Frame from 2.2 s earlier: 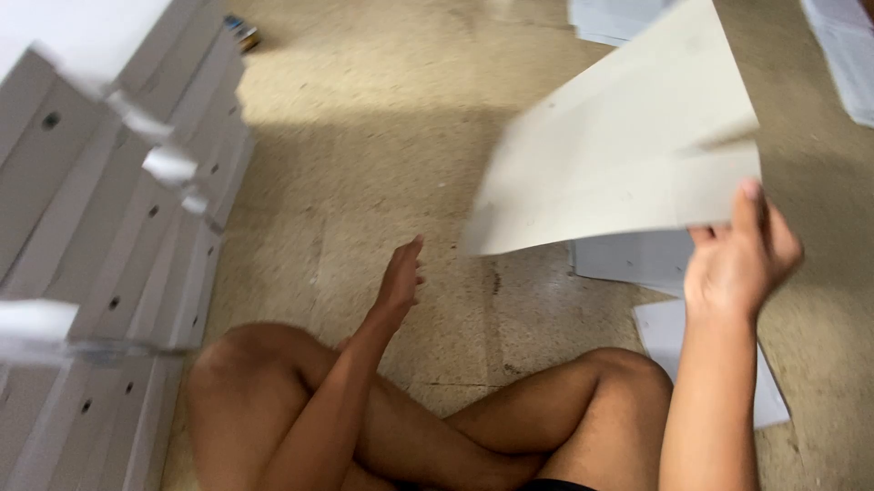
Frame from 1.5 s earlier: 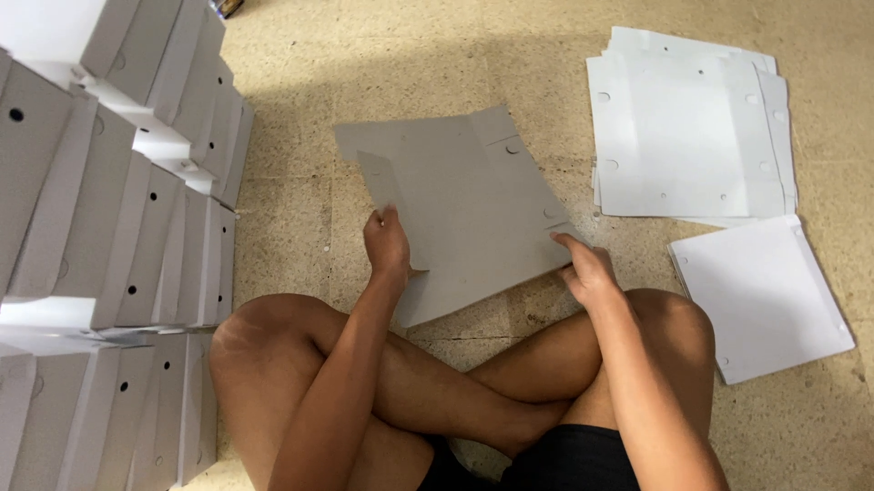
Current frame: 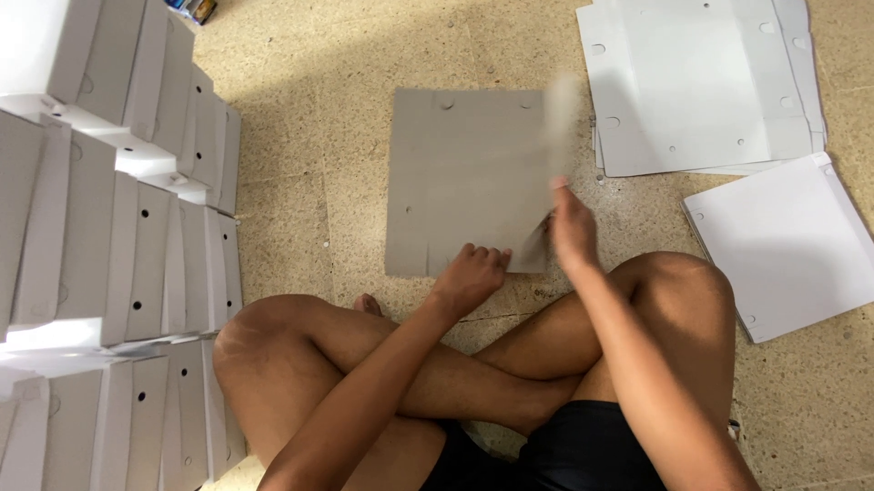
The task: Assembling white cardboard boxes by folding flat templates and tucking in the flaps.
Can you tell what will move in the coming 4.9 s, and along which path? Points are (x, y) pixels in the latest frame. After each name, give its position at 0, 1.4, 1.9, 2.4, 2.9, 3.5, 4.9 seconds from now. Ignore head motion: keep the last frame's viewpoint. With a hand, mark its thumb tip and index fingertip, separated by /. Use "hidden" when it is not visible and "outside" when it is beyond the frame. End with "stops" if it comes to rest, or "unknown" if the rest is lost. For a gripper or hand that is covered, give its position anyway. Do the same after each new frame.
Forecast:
large cardboard box template: (471, 180) (411, 222) (396, 222) (404, 222) (411, 228) (404, 228) (409, 221)
left hand: (479, 273)/(499, 257) (510, 229)/(499, 214) (484, 214)/(491, 205) (488, 225)/(494, 211) (483, 222)/(493, 213) (478, 200)/(491, 196) (484, 204)/(493, 193)
right hand: (562, 177)/(558, 188) (508, 207)/(510, 194) (515, 216)/(513, 208) (514, 214)/(517, 202) (508, 202)/(514, 191) (492, 208)/(502, 190) (492, 204)/(508, 186)

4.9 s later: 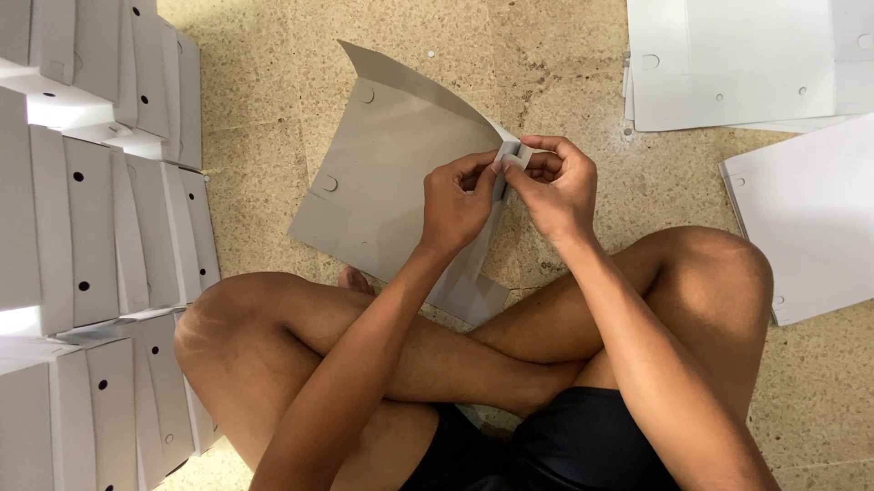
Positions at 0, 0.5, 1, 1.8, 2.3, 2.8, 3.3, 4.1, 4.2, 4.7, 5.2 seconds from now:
large cardboard box template: (402, 184) (397, 190) (393, 190) (437, 142) (450, 114) (383, 177) (396, 166) stops
left hand: (493, 166)/(504, 152) (490, 158)/(504, 150) (482, 157)/(490, 137) (483, 265)/(485, 234) (480, 235)/(474, 242) (491, 189)/(486, 181) (488, 183)/(485, 179) (479, 180)/(481, 179) (485, 183)/(482, 180) (483, 195)/(485, 179) (484, 191)/(485, 179)
right hand: (503, 165)/(523, 141) (505, 164)/(519, 140) (485, 183)/(502, 132) (543, 173)/(544, 185) (551, 156)/(549, 159) (497, 196)/(500, 187) (498, 187)/(505, 173) (490, 193)/(504, 170) (489, 192)/(502, 171) (494, 191)/(504, 176) (495, 189)/(506, 175)

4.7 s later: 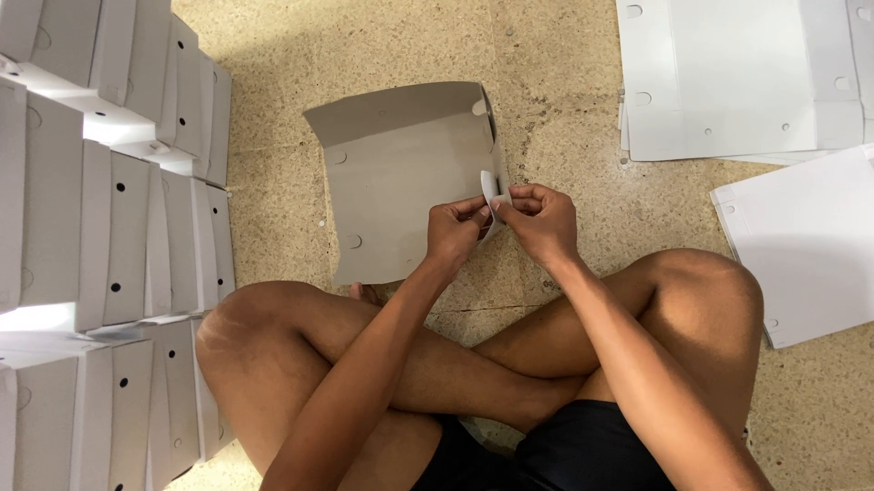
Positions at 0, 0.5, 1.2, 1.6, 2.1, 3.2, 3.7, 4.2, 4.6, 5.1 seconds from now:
large cardboard box template: (407, 185) (407, 187) (413, 182) (407, 186) (431, 188) (432, 186) (450, 184) (431, 195) (424, 221) (417, 237)
left hand: (488, 213)/(489, 199) (489, 209)/(490, 198) (481, 203)/(491, 193) (490, 205)/(488, 189) (485, 211)/(485, 182) (430, 275)/(448, 240) (477, 274)/(480, 277) (514, 273)/(506, 275) (458, 279)/(445, 197) (465, 217)/(445, 180)
right hand: (498, 208)/(507, 195) (499, 206)/(509, 195) (502, 198)/(508, 195) (497, 206)/(496, 192) (536, 209)/(528, 193) (492, 211)/(511, 215) (518, 190)/(528, 195) (515, 194)/(536, 144) (486, 211)/(508, 175) (456, 228)/(489, 177)

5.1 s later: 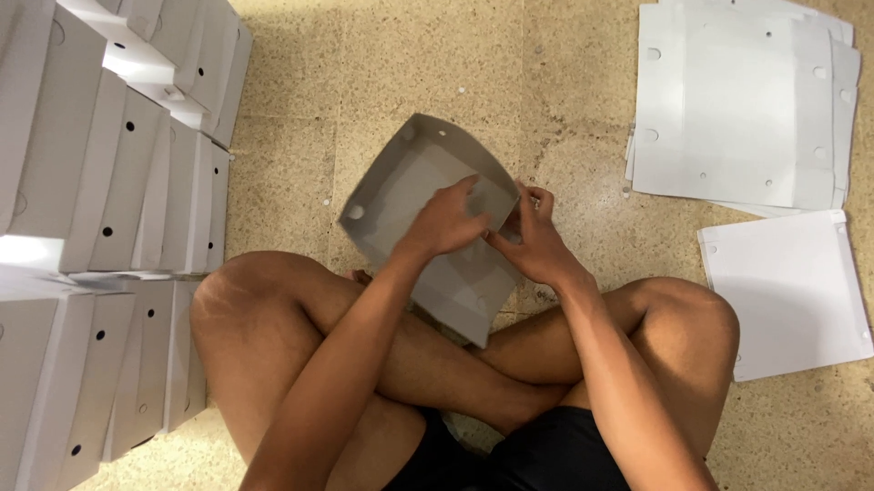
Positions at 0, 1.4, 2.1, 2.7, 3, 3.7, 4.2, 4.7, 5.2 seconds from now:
large cardboard box template: (437, 229) (430, 225) (480, 228) (500, 226) (485, 236) (458, 216) (455, 225) (458, 224) (464, 219)
left hand: (489, 217)/(471, 179) (496, 222)/(516, 193) (476, 186)/(518, 100) (464, 146)/(533, 115) (504, 144)/(512, 144) (510, 173)/(504, 145) (508, 199)/(509, 174) (510, 198)/(515, 172) (514, 181)/(524, 170)
right hand: (481, 226)/(517, 183) (520, 209)/(522, 220) (555, 206)/(551, 177) (566, 200)/(567, 174) (560, 194)/(548, 182) (522, 191)/(517, 174) (530, 179)/(523, 188) (530, 178)/(526, 183) (530, 175)/(531, 180)

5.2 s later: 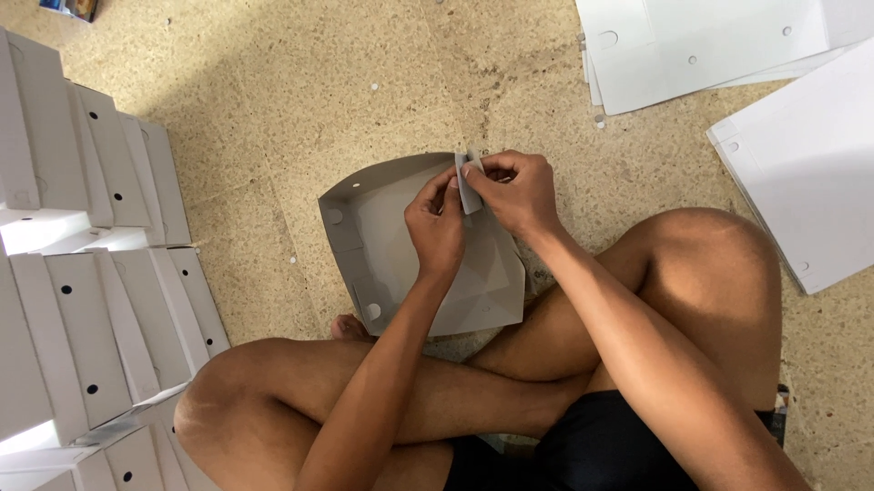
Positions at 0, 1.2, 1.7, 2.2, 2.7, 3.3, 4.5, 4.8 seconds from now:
large cardboard box template: (417, 245) (413, 247) (410, 243) (404, 239) (399, 235) (400, 235) (383, 233) (354, 221)
left hand: (452, 182)/(459, 165) (449, 183)/(446, 171) (449, 181)/(453, 166) (451, 181)/(458, 163) (454, 183)/(458, 169) (464, 180)/(461, 166) (478, 262)/(462, 258) (453, 231)/(450, 221)
right hand: (465, 169)/(473, 171) (465, 174)/(465, 169) (464, 172)/(465, 172) (469, 170)/(468, 164) (469, 180)/(471, 179) (468, 176)/(462, 179) (462, 224)/(482, 223) (458, 236)/(468, 220)

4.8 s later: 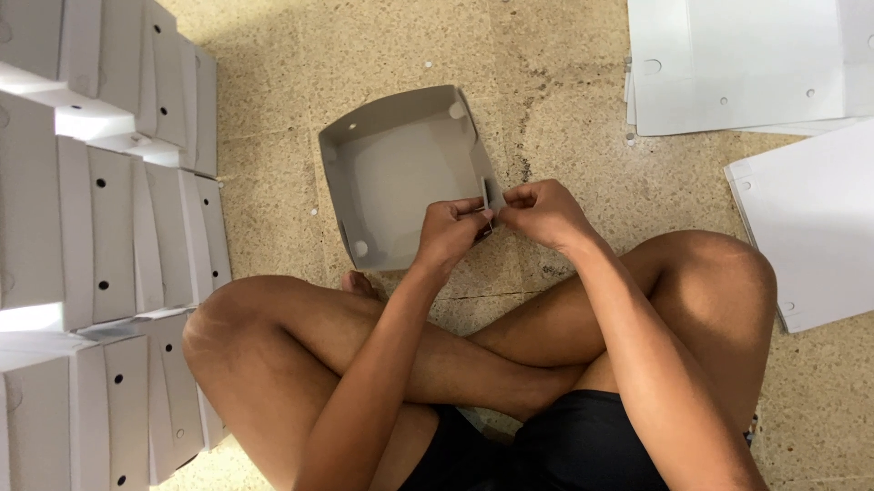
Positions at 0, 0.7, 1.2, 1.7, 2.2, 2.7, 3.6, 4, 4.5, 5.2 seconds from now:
large cardboard box template: (406, 179) (402, 177) (399, 174) (393, 177) (422, 196) (393, 169) (320, 117) stops
small flat cardboard template: (814, 222) (814, 222) (814, 222) (814, 222) (814, 222) (814, 222) (814, 222) (825, 212) outside (516, 184)
left hand: (492, 212)/(486, 203) (477, 201)/(476, 196) (477, 199)/(479, 190) (481, 198)/(478, 188) (401, 204)/(331, 181) (384, 186)/(302, 166) (775, 221)/(822, 205) (750, 223)/(836, 219) (809, 185)/(863, 132) (468, 204)/(437, 170)
right hand: (494, 218)/(503, 206) (494, 197)/(498, 178) (490, 195)/(494, 178) (489, 195)/(477, 191) (511, 192)/(514, 175) (478, 207)/(477, 195) (836, 293)/outside (831, 295)/(864, 264) outside (619, 204)/(609, 217)

